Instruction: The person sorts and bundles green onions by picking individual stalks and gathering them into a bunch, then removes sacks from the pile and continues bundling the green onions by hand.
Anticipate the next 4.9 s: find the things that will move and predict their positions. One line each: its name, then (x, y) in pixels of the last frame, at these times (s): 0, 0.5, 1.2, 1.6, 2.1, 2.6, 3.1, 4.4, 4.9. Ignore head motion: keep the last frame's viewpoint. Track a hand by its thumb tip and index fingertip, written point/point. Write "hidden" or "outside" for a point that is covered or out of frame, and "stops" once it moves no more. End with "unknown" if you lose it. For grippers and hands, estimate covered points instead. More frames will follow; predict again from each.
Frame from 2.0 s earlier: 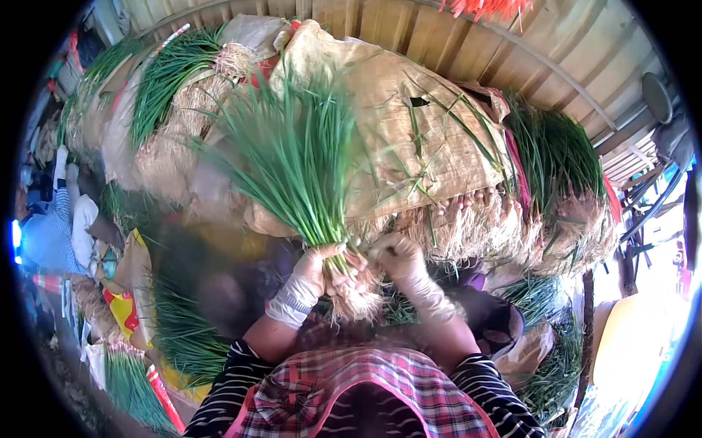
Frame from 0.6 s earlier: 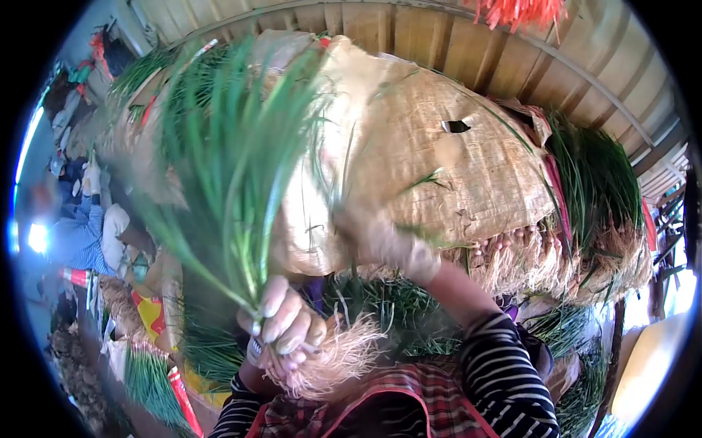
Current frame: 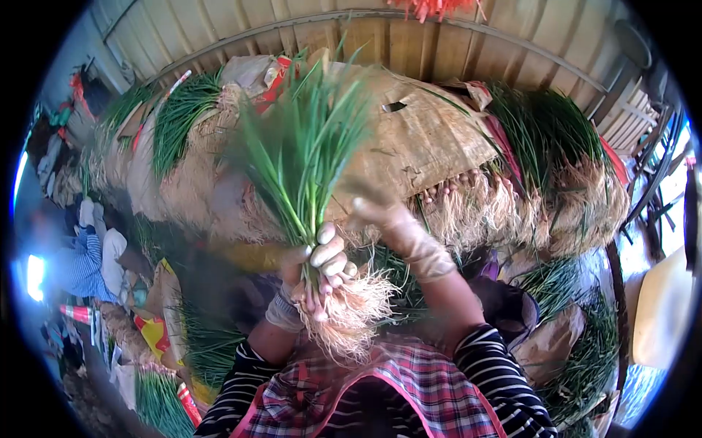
thick bunch of green onions: (307, 208) (345, 217) (410, 214) (392, 192) (381, 185) (374, 140) outside (208, 100) (208, 100)
tan woven sack with a hole: (411, 137) (411, 137) (411, 137) (411, 137) (411, 137) (411, 137) (411, 137) (411, 137) (388, 100)
left hand: (302, 250)/(322, 238) (361, 255)/(375, 244) (423, 275)/(426, 267) (426, 231)/(438, 221) (415, 192)/(423, 191) (403, 136)/(418, 141) (438, 28)/(414, 38) (258, 99)/(241, 87) (335, 170)/(313, 143)
right hand: (357, 205)/(353, 189) (426, 227)/(419, 212) (454, 303)/(449, 285) (490, 243)/(489, 235) (509, 238)/(515, 201) (450, 296)/(459, 262) (391, 272)/(388, 259) (405, 136)/(419, 117) (307, 123)/(301, 104)

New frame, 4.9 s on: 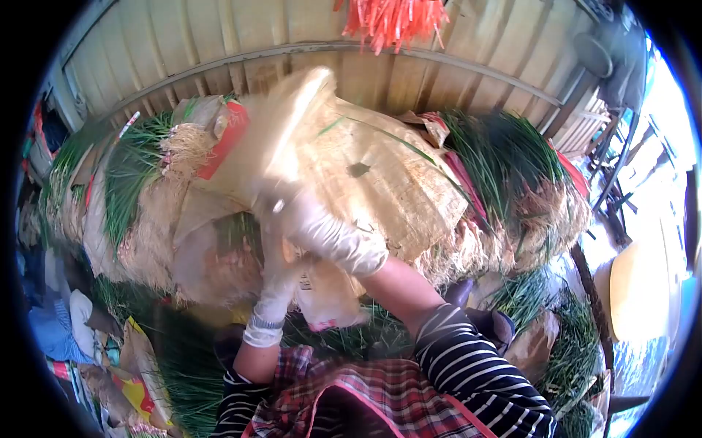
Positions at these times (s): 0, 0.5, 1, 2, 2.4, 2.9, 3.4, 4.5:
tan woven sack with a hole: (356, 175) (284, 261) (377, 246) (509, 405) (509, 405) (509, 405) hidden hidden
woven sack with red and blue print: (432, 126) (432, 126) (432, 126) (432, 126) (426, 117) (423, 81) (431, 104) (450, 122)
left hand: (302, 247)/(274, 216) (117, 324)/(108, 299) (267, 372)/(253, 330) (326, 199)/(326, 178) (375, 140)/(370, 127) (373, 149)/(370, 135) (423, 103)/(419, 83) (439, 110)/(441, 106)
right hand: (269, 206)/(259, 182) (403, 259)/(421, 214) (416, 263)/(410, 200) (533, 282)/(536, 271) (435, 108)/(438, 108) (452, 69)/(453, 65) (435, 102)/(433, 98) unknown

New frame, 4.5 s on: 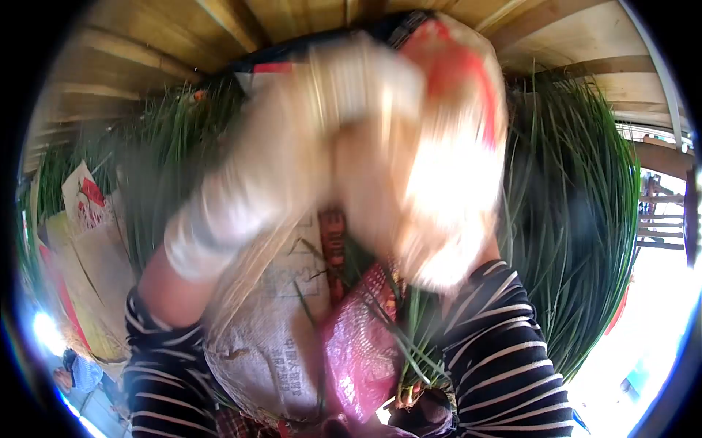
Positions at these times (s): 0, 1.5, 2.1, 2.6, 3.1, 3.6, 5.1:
woven sack with red and blue print: (422, 142) (375, 211) (367, 238) (175, 304) outside outside outside
large bundle of green onions: (559, 219) (539, 217) (528, 213) (467, 303) (355, 404) outside (287, 413)
left hand: (355, 136)/(370, 106) (376, 54)/(371, 46) (405, 133)/(407, 47) (266, 386)/outside outside outside outside

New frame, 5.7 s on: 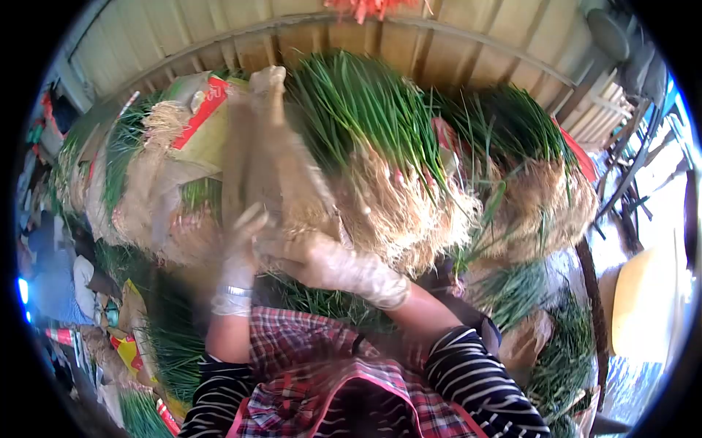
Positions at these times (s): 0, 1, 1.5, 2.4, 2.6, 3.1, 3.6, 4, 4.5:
woven sack with red and blue print: (280, 170) hidden hidden (224, 154) stops
large bundle of green onions: (378, 159) (378, 159) (378, 159) (351, 145) (355, 137) (361, 146) stops
few loose green onion stalks: hidden (539, 225) (455, 121) hidden hidden hidden hidden hidden hidden
small bunch of green onions: hidden hidden hidden hidden hidden (273, 193) (258, 221) (247, 236) (251, 246)
left hand: (256, 217)/(259, 208) (306, 221)/(295, 192) (261, 196)/(251, 170) (272, 205)/(271, 195) (294, 174)/(304, 182) (256, 187)/(269, 187) (261, 262)/(273, 265) (250, 292)/(259, 298) (260, 302)/(270, 300)
right hand: (296, 258)/(280, 241) (521, 245)/(526, 239) (496, 122)/(513, 92) (348, 213)/(343, 182) (363, 184)/(367, 148) (332, 231)/(331, 215) (280, 275)/(280, 267) (242, 276)/(252, 277) (277, 284)/(276, 267)

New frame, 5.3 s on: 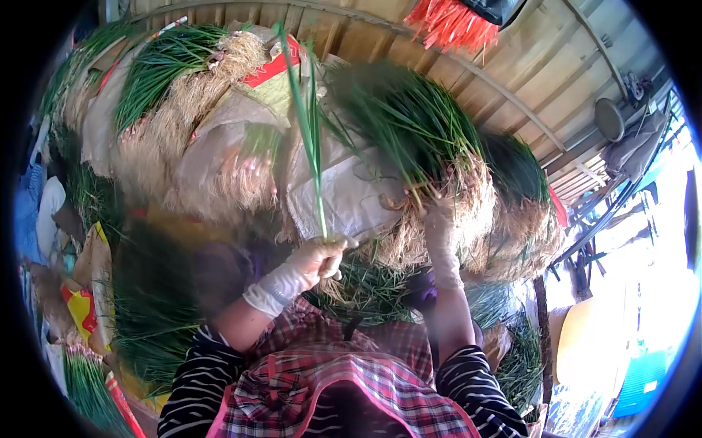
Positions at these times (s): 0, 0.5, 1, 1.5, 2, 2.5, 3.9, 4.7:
small bunch of green onions: (317, 181) (333, 190) (319, 186) (313, 180) (306, 174) (312, 175) (314, 178) (291, 172)
left hand: (340, 239)/(353, 246) (341, 237)/(344, 246) (334, 222)/(345, 230) (334, 215)/(343, 214) (317, 209)/(326, 211) (314, 207)/(324, 210) (333, 205)/(339, 205) (299, 190)/(313, 193)
right hand: (416, 222)/(416, 216) (350, 233)/(343, 224) (383, 208)/(388, 195) (374, 193)/(373, 189) (352, 195)/(352, 192) (362, 177)/(367, 181) (335, 184)/(339, 186) (370, 158)/(393, 142)

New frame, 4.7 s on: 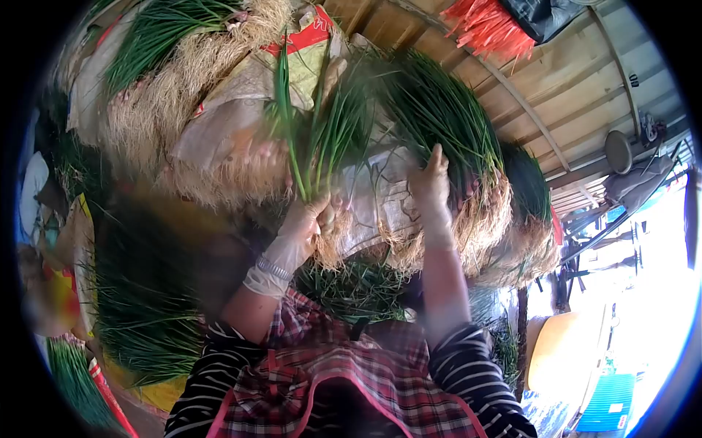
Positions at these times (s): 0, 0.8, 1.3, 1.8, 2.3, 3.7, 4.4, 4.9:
small bunch of green onions: (313, 164) (298, 159) (299, 156) (326, 166) (333, 173) (313, 153) (307, 170) (308, 175)
left hand: (325, 190)/(339, 194) (297, 196)/(313, 197) (328, 202)/(335, 201) (352, 215)/(348, 211) (362, 221)/(361, 219) (332, 187)/(335, 186) (342, 209)/(344, 207) (329, 220)/(326, 210)
right hand: (402, 160)/(428, 147) (344, 160)/(355, 142) (421, 199)/(421, 196) (403, 191)/(403, 192) (359, 191)/(361, 189) (462, 171)/(457, 159) (376, 222)/(372, 208) (369, 193)/(361, 189)

